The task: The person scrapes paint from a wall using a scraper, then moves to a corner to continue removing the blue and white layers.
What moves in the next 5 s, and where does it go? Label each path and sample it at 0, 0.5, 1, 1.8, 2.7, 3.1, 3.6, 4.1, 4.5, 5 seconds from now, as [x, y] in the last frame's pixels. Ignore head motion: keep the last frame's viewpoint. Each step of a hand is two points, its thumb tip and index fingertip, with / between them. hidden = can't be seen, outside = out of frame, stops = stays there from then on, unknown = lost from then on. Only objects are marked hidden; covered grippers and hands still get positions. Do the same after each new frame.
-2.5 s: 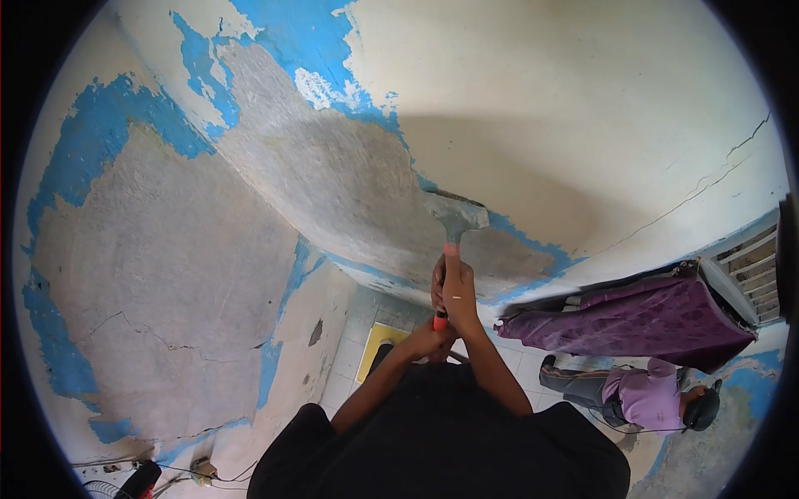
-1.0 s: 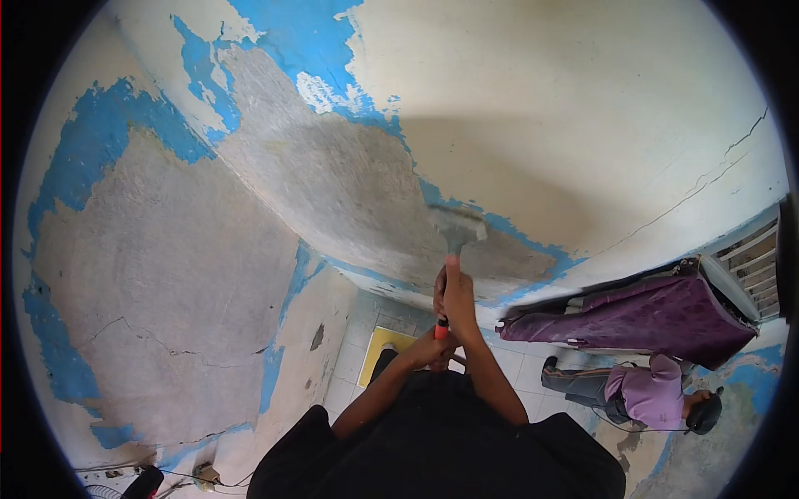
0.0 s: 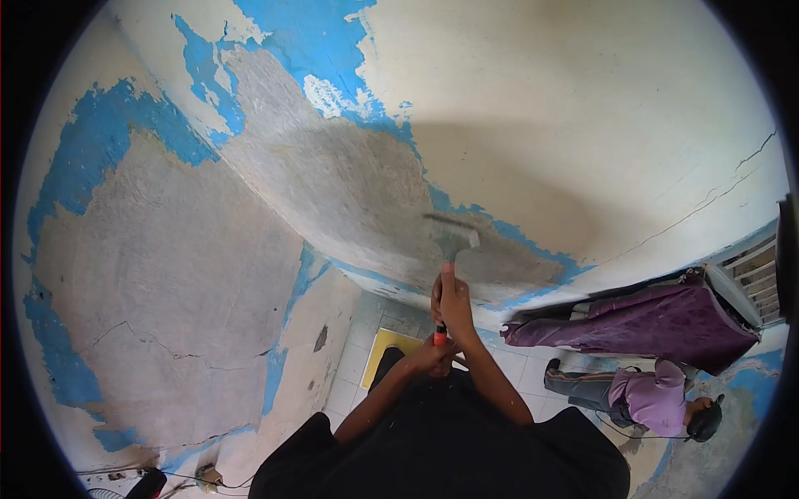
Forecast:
paint scraper with orange and black handle: [448, 268] [448, 264] [448, 260] [442, 269] [433, 264] [428, 261] [432, 263] [432, 260] [437, 266] [436, 258]
left hand: [460, 344]/[446, 354] [458, 343]/[444, 353] [458, 344]/[442, 353] [440, 343]/[426, 352] [445, 338]/[434, 350] [436, 324]/[430, 335] [438, 334]/[427, 344] stops
right hand: [447, 265]/[441, 296] [448, 261]/[441, 294] [447, 256]/[440, 290] [442, 265]/[428, 295] [431, 257]/[426, 288] [426, 253]/[419, 282] [431, 255]/[422, 285] [432, 252]/[425, 286] [438, 258]/[427, 289] [436, 250]/[430, 284]

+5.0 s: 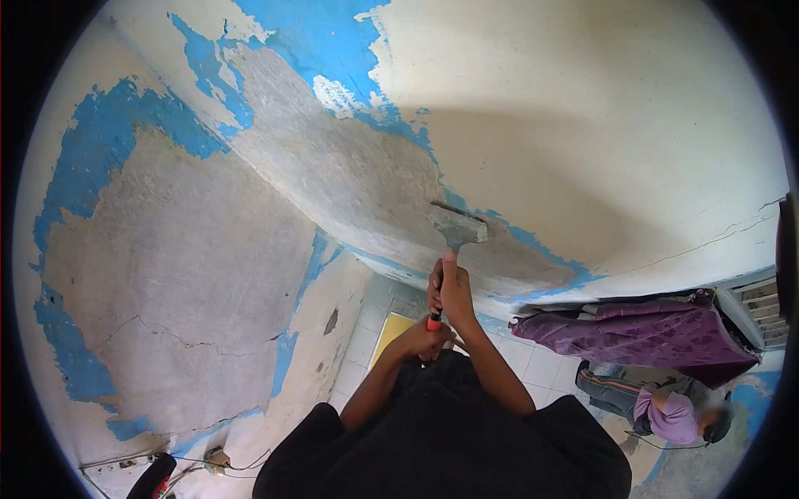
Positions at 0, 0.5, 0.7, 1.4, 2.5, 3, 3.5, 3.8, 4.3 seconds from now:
paint scraper with orange and black handle: [449, 257] [448, 266] [454, 262] [448, 264] [446, 257] [439, 253] [448, 238] [435, 248] [443, 249]
left hand: [452, 335]/[439, 343] [445, 338]/[434, 345] [450, 341]/[437, 350] [447, 335]/[435, 344] [444, 341]/[431, 351] [444, 324]/[431, 334] [447, 314]/[435, 324] [441, 326]/[428, 337] [443, 318]/[430, 329]
right hand: [449, 252]/[441, 284] [449, 258]/[437, 290] [457, 257]/[443, 291] [450, 257]/[438, 289] [445, 251]/[435, 287] [439, 243]/[430, 277] [442, 233]/[434, 268] [432, 241]/[426, 275] [443, 240]/[434, 273]

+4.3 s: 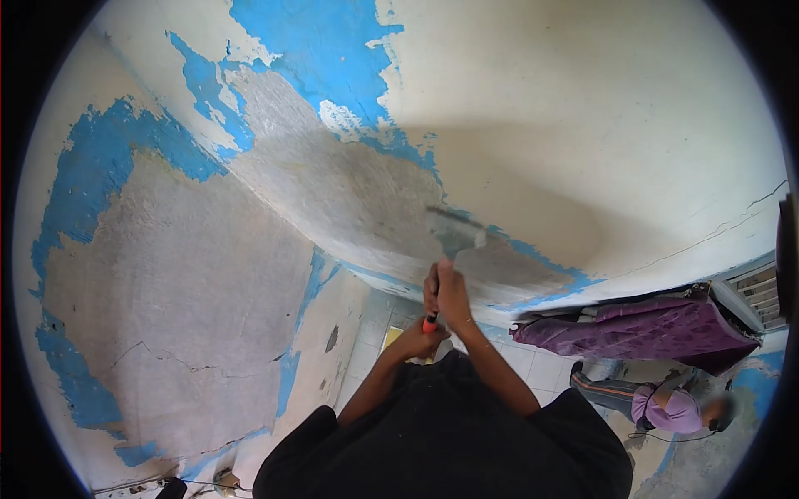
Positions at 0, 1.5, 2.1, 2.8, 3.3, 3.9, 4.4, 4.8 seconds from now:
paint scraper with orange and black handle: [446, 264] [439, 275] [440, 270] [439, 273] [451, 255] [455, 272] [454, 281] [452, 282]
left hand: [449, 331]/[436, 342] [447, 347]/[434, 356] [445, 341]/[434, 351] [445, 344]/[430, 354] [453, 335]/[442, 345] [462, 346]/[449, 357] stops
right hand: [447, 257]/[439, 288] [440, 265]/[433, 296] [440, 263]/[434, 295] [438, 265]/[432, 298] [451, 249]/[441, 284] [453, 264]/[448, 298] [454, 273]/[447, 305] [453, 272]/[447, 304]

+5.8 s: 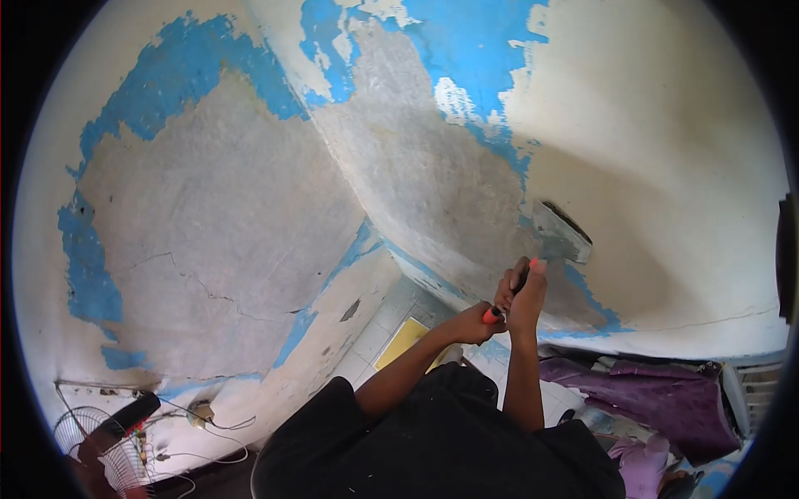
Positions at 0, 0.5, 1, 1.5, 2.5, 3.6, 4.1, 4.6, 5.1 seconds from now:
paint scraper with orange and black handle: [537, 266] [450, 244] [380, 197] [371, 170] [355, 154] [358, 169] [355, 152] [359, 167] [359, 155]
left hand: [505, 327]/[491, 333] [446, 310]/[439, 321] [388, 268]/[388, 272] [378, 249]/[374, 266] [336, 233]/[344, 256] [335, 240]/[339, 265] [333, 232]/[339, 259] [333, 235]/[338, 258] [336, 229]/[338, 252]
right hand: [541, 261]/[514, 285] [437, 240]/[427, 256] [359, 192]/[357, 201] [355, 159]/[346, 175] [339, 140]/[331, 165] [345, 155]/[336, 180] [339, 139]/[331, 166] [347, 155]/[337, 179] [342, 140]/[334, 166]

